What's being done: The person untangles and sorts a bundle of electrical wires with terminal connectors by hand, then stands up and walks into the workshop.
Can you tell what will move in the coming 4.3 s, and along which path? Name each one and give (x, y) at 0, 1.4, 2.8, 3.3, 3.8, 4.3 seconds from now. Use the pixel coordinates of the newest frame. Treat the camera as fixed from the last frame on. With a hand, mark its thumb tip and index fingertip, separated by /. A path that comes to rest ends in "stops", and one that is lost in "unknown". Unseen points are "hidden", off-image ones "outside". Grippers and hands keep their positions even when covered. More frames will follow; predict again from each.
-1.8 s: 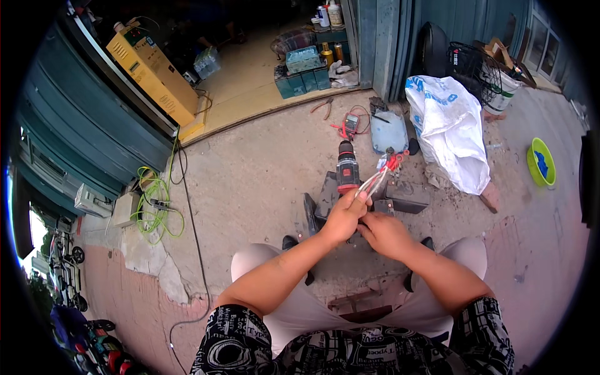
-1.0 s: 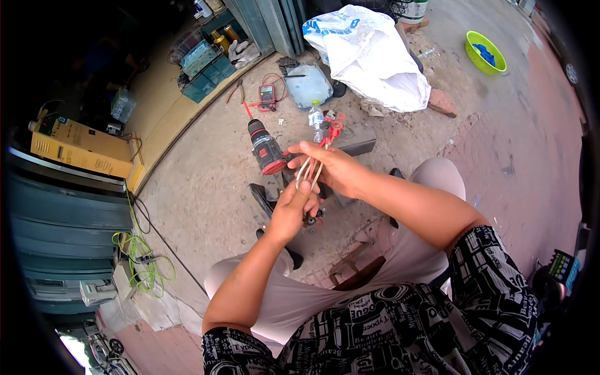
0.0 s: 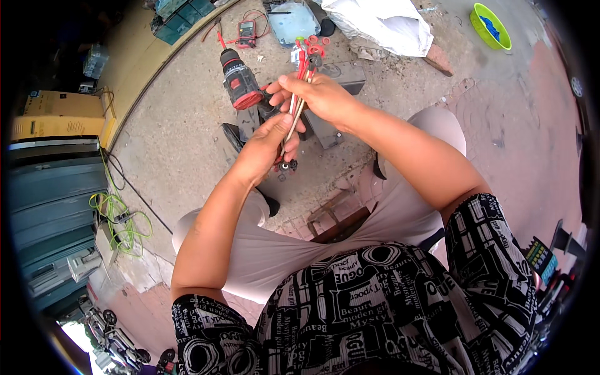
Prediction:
bundle of red and white wires with ring terminals: (297, 106) (314, 114) (302, 131) stops
left hand: (289, 115)/(302, 132) (279, 120)/(281, 127) (278, 114)/(268, 104) (280, 114)/(269, 103) (280, 114)/(271, 107) (281, 115)/(272, 112)
right hand: (282, 78)/(272, 92) (290, 95)/(285, 104) (289, 136)/(289, 130) (289, 136)/(288, 132) (286, 141)/(287, 137) (281, 129)/(293, 135)

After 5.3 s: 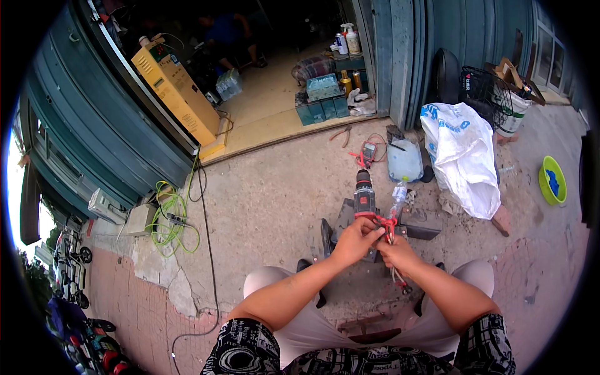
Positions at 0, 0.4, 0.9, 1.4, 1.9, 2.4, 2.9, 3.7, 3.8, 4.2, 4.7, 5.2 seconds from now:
bundle of red and white wires with ring terminals: (392, 253) (391, 257) (390, 258) (389, 260) (390, 260) (392, 257) (393, 257) (410, 229) (410, 229) (410, 231) (410, 234) (401, 238)
left hand: (379, 231)/(372, 227) (384, 234)/(380, 220) (383, 239)/(380, 223) (379, 241)/(381, 220) (378, 242)/(386, 220) (381, 242)/(385, 222) (381, 239)/(380, 215) (384, 234)/(394, 248) (384, 232)/(394, 245) (388, 240)/(395, 247) (392, 245)/(397, 254) (394, 259)/(393, 263)
right hand: (375, 243)/(381, 247) (374, 246)/(379, 252) (372, 247)/(378, 256) (369, 247)/(376, 261) (369, 246)/(375, 262) (372, 245)/(376, 258) (376, 242)/(385, 252) (428, 196)/(425, 212) (429, 196)/(426, 212) (430, 197)/(425, 213) (426, 197)/(421, 213) (415, 198)/(409, 213)

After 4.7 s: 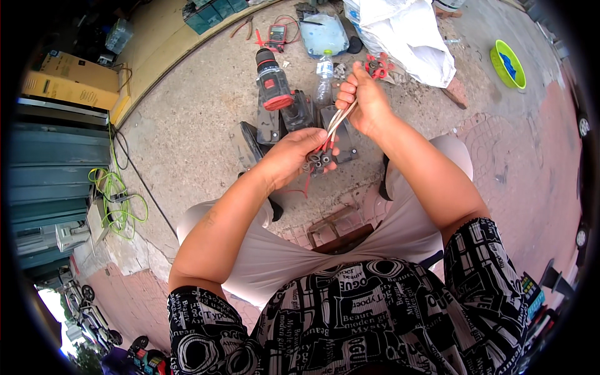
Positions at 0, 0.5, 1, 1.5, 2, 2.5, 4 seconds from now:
bundle of red and white wires with ring terminals: (347, 111) (337, 118) (344, 119) (349, 127) (359, 124) stops
left hand: (326, 130)/(337, 140) (335, 147)/(336, 152) (337, 158)/(338, 153) (354, 164)/(353, 156) (352, 145)/(360, 152) (350, 144)/(356, 154) (355, 147)/(354, 155)
right hand: (358, 63)/(356, 83) (342, 65)/(339, 85) (340, 70)/(343, 91) (337, 76)/(343, 97) (357, 69)/(360, 93) stops

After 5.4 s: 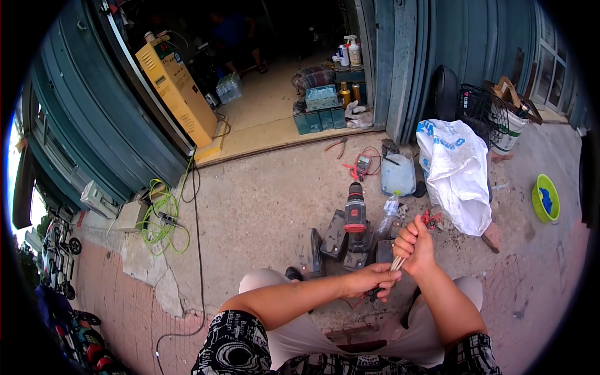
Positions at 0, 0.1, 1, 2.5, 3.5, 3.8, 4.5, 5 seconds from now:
bundle of red and white wires with ring terminals: (402, 257) (402, 257) (399, 259) (409, 247) (393, 229) (389, 230) (432, 224) (424, 223)
left hand: (400, 271)/(398, 280) (400, 271)/(398, 280) (399, 275)/(391, 282) (405, 261)/(396, 258) (392, 229)/(395, 244) (385, 232)/(387, 246) (394, 262)/(395, 264) (381, 268)/(383, 270)
right hand: (419, 215)/(417, 235) (419, 215)/(417, 234) (405, 220)/(406, 239) (429, 208)/(425, 223) (397, 220)/(388, 225) (389, 222)/(382, 227) (436, 210)/(429, 214) (426, 214)/(421, 220)

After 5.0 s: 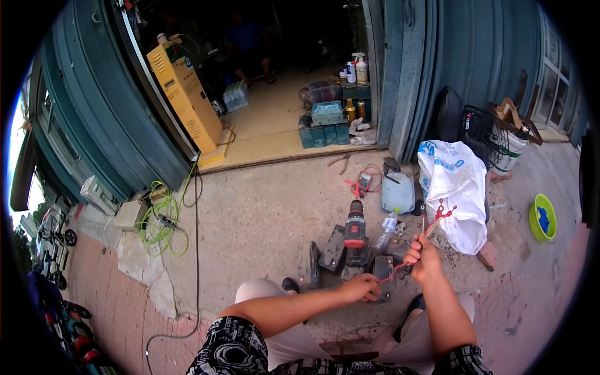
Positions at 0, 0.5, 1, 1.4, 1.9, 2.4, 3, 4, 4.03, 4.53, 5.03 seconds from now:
bundle of red and white wires with ring terminals: (421, 241) (402, 259) (389, 274) (386, 280) (386, 278) (384, 278) (378, 281) (380, 283) stops
left hand: (377, 282)/(379, 284) (352, 260)/(358, 262) (371, 285)/(376, 283) (373, 298)/(377, 297) (371, 296)/(373, 296) (370, 275)/(370, 276) (358, 252)/(356, 246) (360, 250)/(357, 248) (361, 252)/(358, 248) (359, 251)/(361, 255) (358, 252)/(360, 258)
right hand: (423, 233)/(418, 238) (401, 252)/(398, 259) (389, 265)/(386, 277) (387, 273)/(377, 282) (383, 275)/(379, 284) (381, 276)/(377, 285) (373, 284)/(368, 286) (377, 283)/(375, 292) (377, 283)/(375, 292) (384, 277)/(382, 290) (386, 276)/(384, 290)

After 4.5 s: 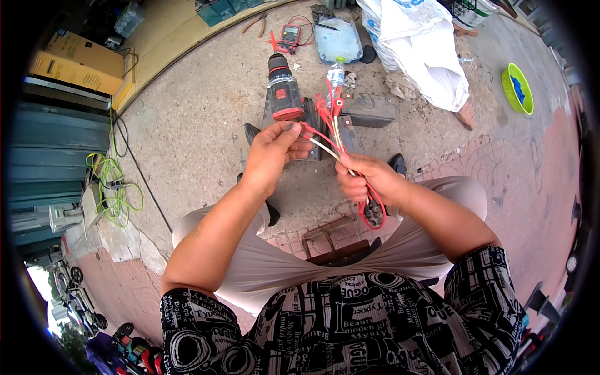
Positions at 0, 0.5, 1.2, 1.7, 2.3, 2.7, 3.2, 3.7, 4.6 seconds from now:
bundle of red and white wires with ring terminals: (345, 161) (348, 160) (343, 166) (340, 167) (341, 166) (341, 167) (336, 171) (335, 178) (322, 171)
left hand: (297, 125)/(303, 129) (296, 126)/(304, 133) (298, 127)/(307, 133) (309, 133)/(303, 128) (306, 132)/(308, 124) (301, 132)/(306, 127) (300, 134)/(306, 132) (300, 133)/(307, 143) (330, 154)/(338, 157)
right hand: (344, 154)/(347, 173) (347, 152)/(350, 172) (344, 163)/(350, 182) (337, 169)/(344, 187) (339, 165)/(345, 184) (340, 166)/(345, 184) (336, 171)/(344, 189) (330, 183)/(341, 198) (322, 188)/(324, 177)

